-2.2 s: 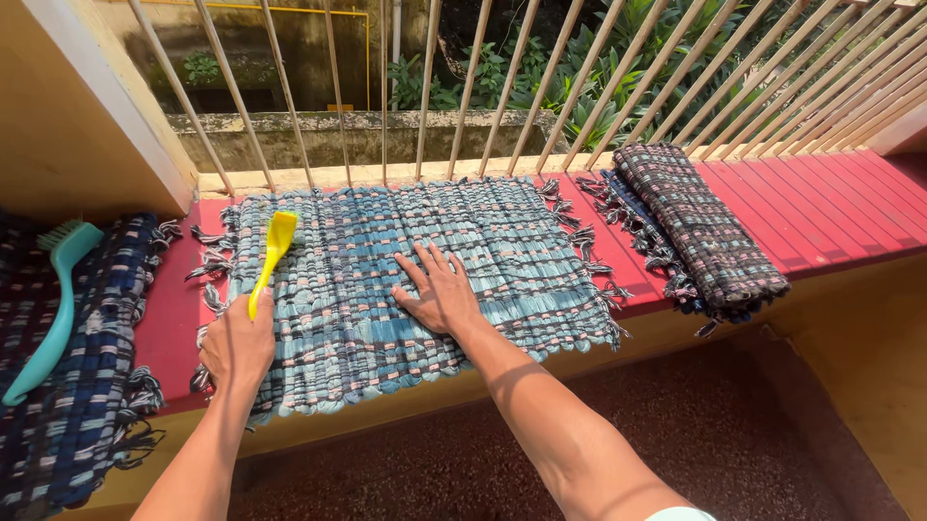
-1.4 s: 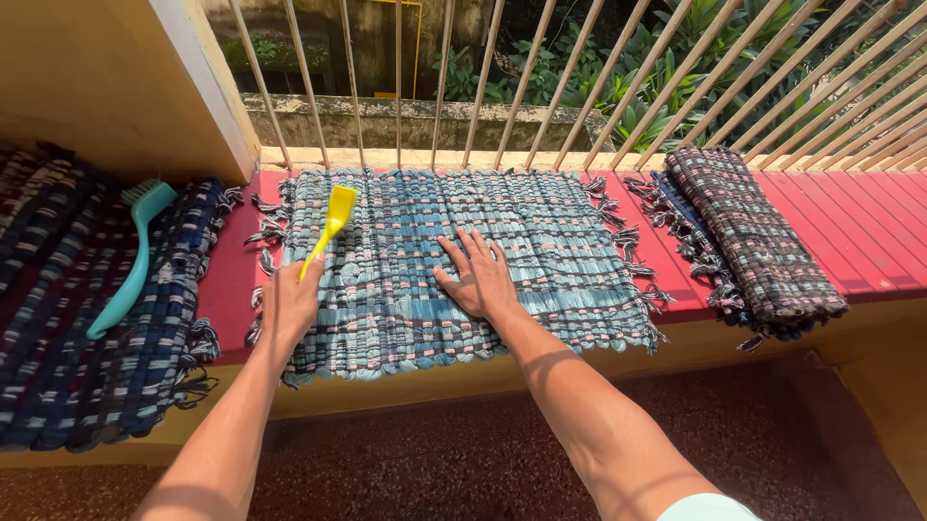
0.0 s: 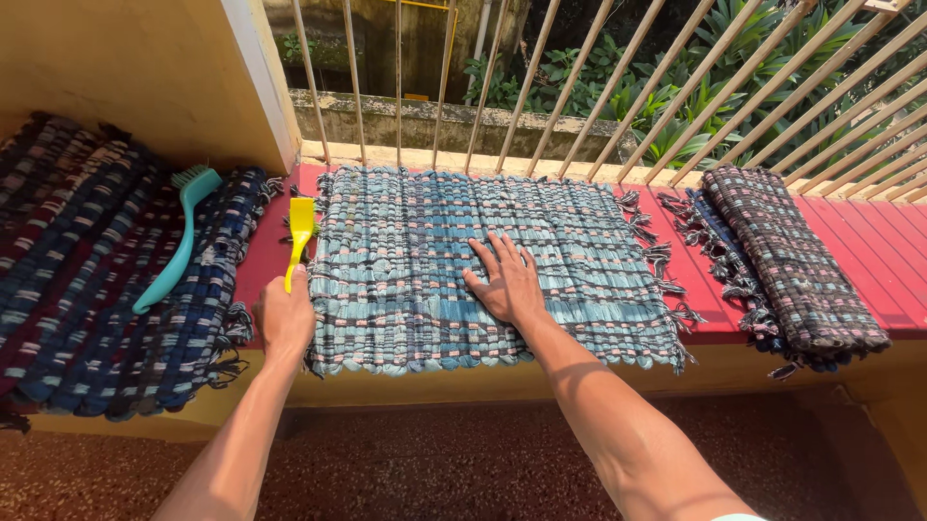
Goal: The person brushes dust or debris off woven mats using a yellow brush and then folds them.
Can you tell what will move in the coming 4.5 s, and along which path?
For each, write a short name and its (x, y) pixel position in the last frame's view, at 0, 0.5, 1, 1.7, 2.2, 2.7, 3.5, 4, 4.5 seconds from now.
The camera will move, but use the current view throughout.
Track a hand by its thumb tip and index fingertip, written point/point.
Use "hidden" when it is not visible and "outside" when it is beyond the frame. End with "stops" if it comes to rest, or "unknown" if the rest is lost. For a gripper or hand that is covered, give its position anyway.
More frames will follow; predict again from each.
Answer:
yellow scrub brush: (297, 246) (287, 270) (299, 310) (280, 329) (275, 343) (234, 349) (280, 402) (296, 362) (300, 321)
left hand: (299, 267)/(298, 297) (291, 301)/(295, 329) (299, 345)/(302, 373) (270, 375)/(270, 407) (260, 386)/(262, 416) (232, 399)/(239, 427) (259, 464)/(260, 493) (283, 418)/(278, 449) (296, 368)/(292, 406)

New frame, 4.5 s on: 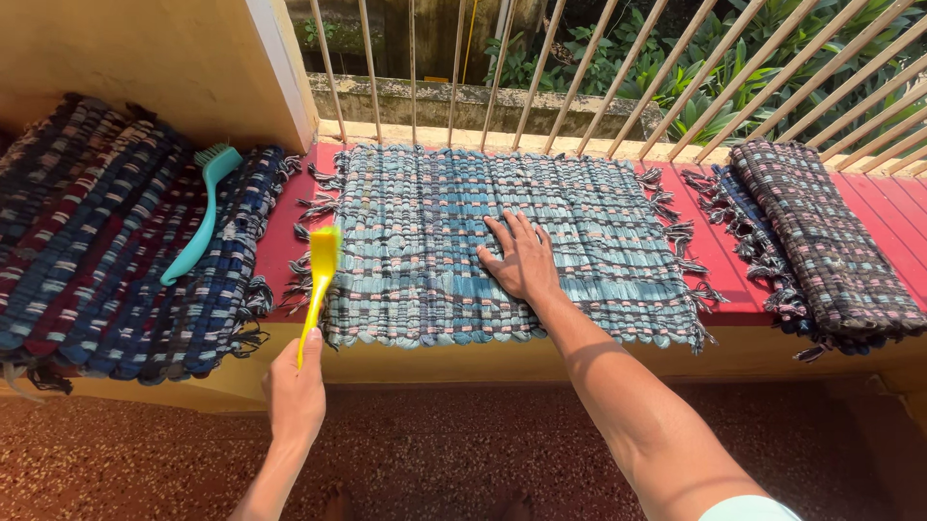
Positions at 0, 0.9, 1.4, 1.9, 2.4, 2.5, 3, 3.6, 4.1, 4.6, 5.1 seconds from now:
yellow scrub brush: (319, 289) (408, 319) (405, 286) (344, 240) (365, 237) (344, 221) (369, 211) (378, 201) (395, 207) (428, 220) (405, 208)
left hand: (315, 334)/(312, 371) (386, 357)/(376, 391) (383, 322)/(382, 348) (331, 268)/(326, 307) (351, 258)/(339, 293) (341, 243)/(333, 279) (352, 226)/(348, 252) (363, 219)/(361, 249) (387, 225)/(383, 255) (402, 236)/(387, 266) (382, 225)/(374, 254)

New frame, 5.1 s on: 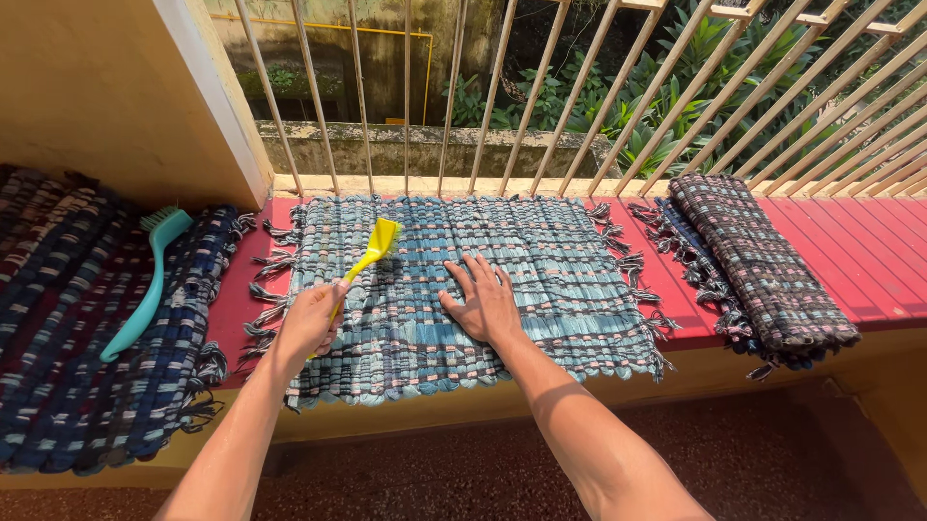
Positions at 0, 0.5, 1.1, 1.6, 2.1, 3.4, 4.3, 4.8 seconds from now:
yellow scrub brush: (365, 262) (351, 254) (342, 254) (355, 263) (358, 262) (286, 245) (417, 229) (321, 211)
left hand: (342, 281)/(335, 310) (334, 275)/(331, 302) (338, 272)/(337, 299) (349, 284)/(342, 309) (346, 287)/(341, 312) (300, 259)/(312, 283) (402, 241)/(399, 265) (325, 224)/(337, 249)

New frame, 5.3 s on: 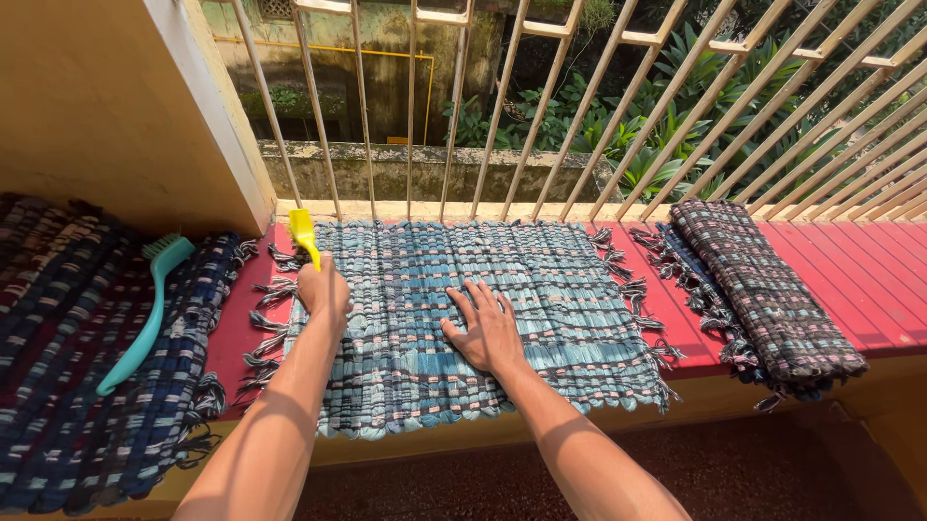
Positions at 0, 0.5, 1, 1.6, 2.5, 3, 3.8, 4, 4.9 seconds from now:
yellow scrub brush: (310, 246) (385, 245) (393, 248) (388, 289) (430, 381) (467, 369) (452, 448) (537, 416) (373, 460)
left hand: (327, 249)/(335, 273) (383, 245)/(388, 267) (384, 250)/(391, 271) (384, 314)/(393, 323) (334, 357)/(317, 324) (314, 359)/(313, 337) (319, 349)/(306, 332) stops
right hand: (444, 323)/(452, 289) (443, 323)/(451, 288) (445, 324)/(453, 290) (440, 325)/(450, 290) (447, 414)/(434, 409) (482, 397)/(485, 370) (489, 483)/(489, 446) (542, 463)/(553, 431) (396, 509)/(395, 464)

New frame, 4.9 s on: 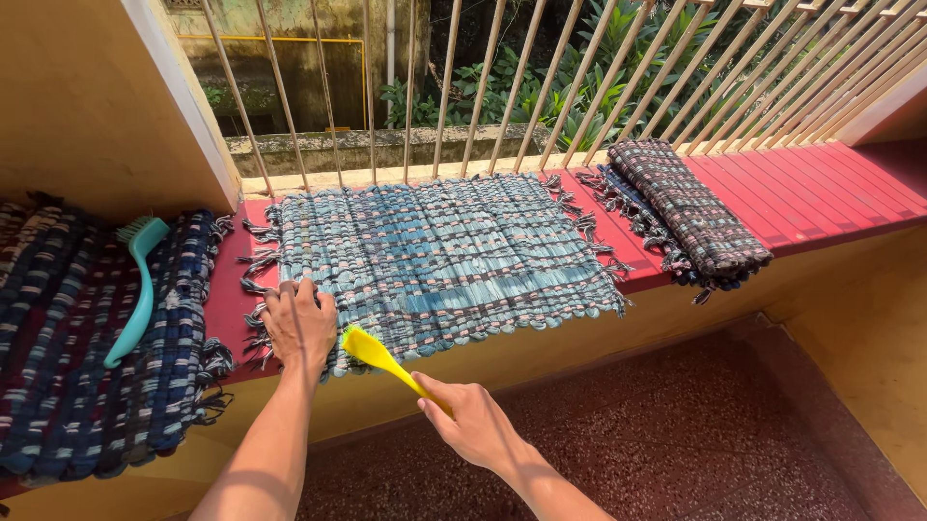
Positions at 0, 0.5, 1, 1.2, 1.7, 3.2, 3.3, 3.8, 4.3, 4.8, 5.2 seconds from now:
yellow scrub brush: (394, 368) (527, 318) (625, 309) (602, 309) (627, 305) (446, 278) (475, 267) (447, 281) (559, 257) (468, 268) (585, 230)
right hand: (420, 401)/(413, 369) (534, 354)/(541, 331) (633, 325)/(641, 313) (613, 335)/(618, 320) (642, 327)/(647, 313) (470, 288)/(465, 272) (498, 279)/(496, 266) (479, 294)/(470, 279) (563, 271)/(566, 256) (495, 284)/(490, 268) (589, 240)/(593, 228)

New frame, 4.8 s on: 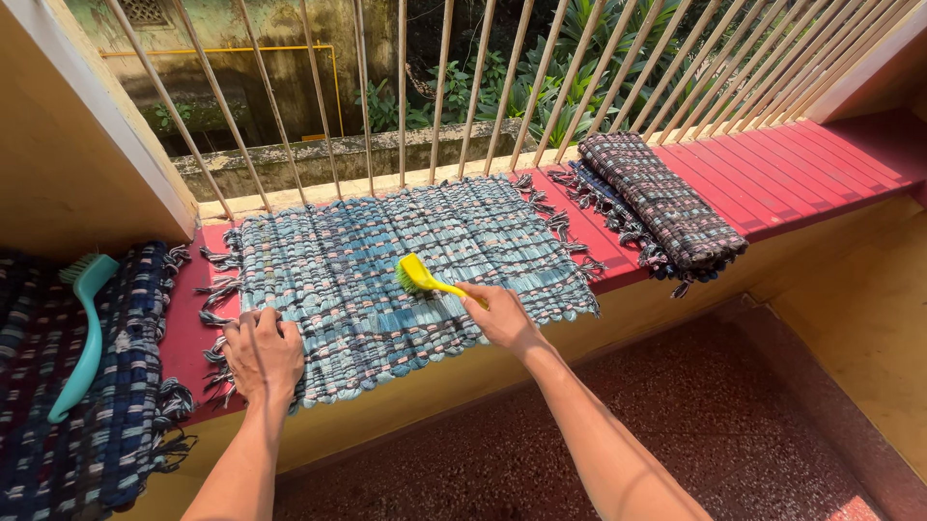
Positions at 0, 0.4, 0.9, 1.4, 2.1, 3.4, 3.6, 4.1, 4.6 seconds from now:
yellow scrub brush: (436, 285) (555, 236) (530, 251) (404, 266) (521, 232) (430, 241) (483, 212) (384, 260) (514, 209)
left hand: (283, 324)/(274, 322) (283, 326)/(275, 323) (282, 324)/(274, 324) (284, 323)/(275, 320) (309, 305)/(289, 302) (322, 290)/(289, 264) (321, 290)/(288, 264) (329, 296)/(297, 273) (331, 293)/(297, 270)
right hand: (465, 300)/(460, 283) (560, 246)/(564, 232) (550, 260)/(552, 249) (424, 289)/(417, 263) (519, 250)/(525, 230) (454, 259)/(446, 244) (513, 225)/(511, 221) (421, 262)/(408, 258) (513, 223)/(518, 211)

